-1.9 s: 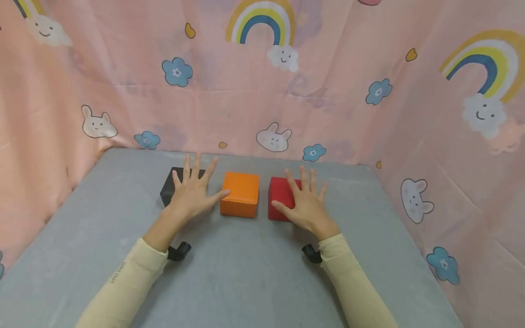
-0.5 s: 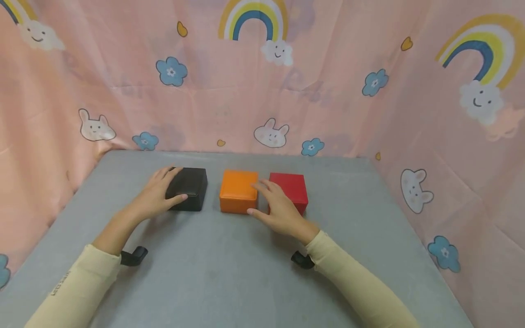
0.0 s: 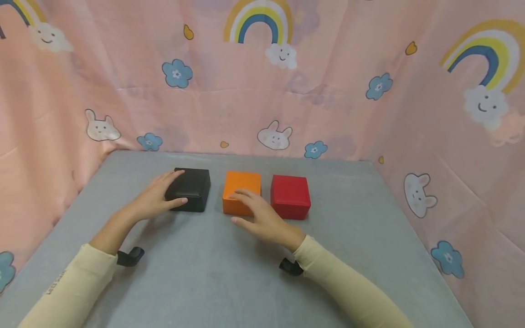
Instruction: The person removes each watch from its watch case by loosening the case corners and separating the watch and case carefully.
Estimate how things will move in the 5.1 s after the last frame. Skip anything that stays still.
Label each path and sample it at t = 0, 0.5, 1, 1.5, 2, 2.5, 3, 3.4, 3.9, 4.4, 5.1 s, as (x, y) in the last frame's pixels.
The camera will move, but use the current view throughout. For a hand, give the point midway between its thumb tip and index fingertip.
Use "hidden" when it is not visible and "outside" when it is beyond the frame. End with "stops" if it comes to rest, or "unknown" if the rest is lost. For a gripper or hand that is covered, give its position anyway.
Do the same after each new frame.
left hand: (195, 185) (193, 184) (195, 180) (193, 181) (192, 183) (191, 183) (191, 183) (191, 181) (193, 173) (193, 164) (183, 152)
right hand: (238, 208) (219, 218) (209, 210) (210, 201) (210, 198) stops

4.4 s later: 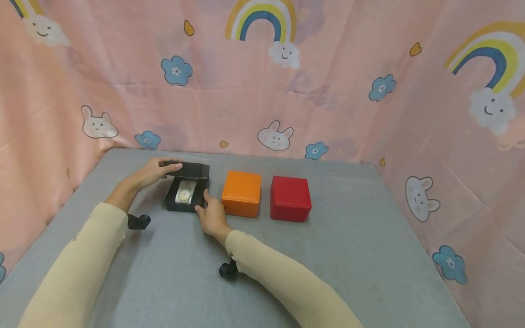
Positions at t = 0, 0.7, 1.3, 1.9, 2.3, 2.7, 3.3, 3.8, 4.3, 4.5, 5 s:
left hand: (192, 164) (182, 151) (181, 160) (172, 164) (183, 182) (189, 190) (192, 189) stops

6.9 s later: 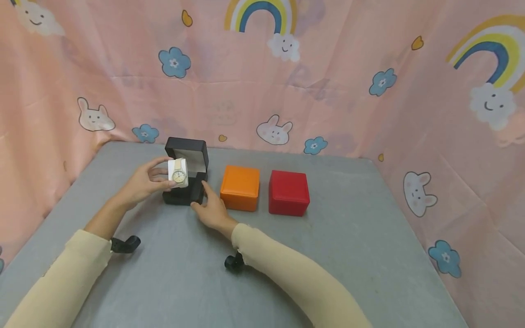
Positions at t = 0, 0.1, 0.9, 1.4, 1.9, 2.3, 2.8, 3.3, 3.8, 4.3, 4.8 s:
cream-strap wristwatch: (179, 175) (179, 175) (186, 183) (191, 186) (198, 188) (206, 187) (217, 190) (229, 194) (234, 197) (236, 198) (232, 201)
white watch cushion: (175, 171) (175, 170) (181, 180) (187, 184) (194, 184) (202, 184) (212, 187) (224, 191) (229, 192) (230, 193) (228, 196)
left hand: (183, 170) (182, 169) (190, 177) (196, 182) (204, 184) (210, 183) (221, 186) (233, 188) (237, 190) stops
right hand: (206, 190) (205, 192) (210, 198) (215, 197) (225, 190) (231, 186) (234, 185) (234, 193) (236, 194) (237, 195) (236, 200)

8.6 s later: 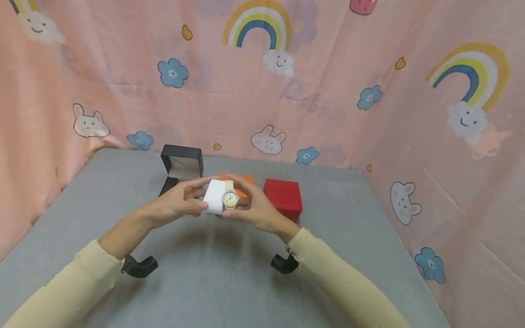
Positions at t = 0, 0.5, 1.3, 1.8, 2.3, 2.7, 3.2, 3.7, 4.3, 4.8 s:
cream-strap wristwatch: (230, 198) (229, 199) (234, 202) (234, 201) (234, 203) (221, 214) (214, 221) (210, 225) (202, 229) (195, 235)
white watch cushion: (215, 196) (215, 195) (218, 193) (217, 192) (212, 192) (204, 194) (195, 196) (190, 197) (182, 197) (178, 198)
left hand: (221, 191) (223, 190) (223, 188) (221, 186) (218, 186) (210, 187) (201, 190) (196, 192) (188, 192) (184, 194)
right hand: (231, 193) (236, 184) (242, 187) (244, 187) (244, 188) (231, 199) (224, 206) (219, 211) (213, 218) (204, 225)

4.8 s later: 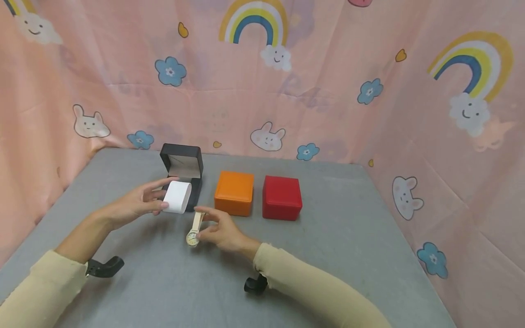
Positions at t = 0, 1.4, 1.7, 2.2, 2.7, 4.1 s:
cream-strap wristwatch: (194, 233) (181, 246) stops
white watch cushion: (177, 197) (168, 198) (169, 198) (169, 194) (168, 187) (173, 182)
left hand: (183, 192) (175, 192) (175, 192) (175, 188) (173, 181) (179, 176)
right hand: (204, 223) (192, 235) (190, 235) (191, 233) (190, 233) (196, 225)

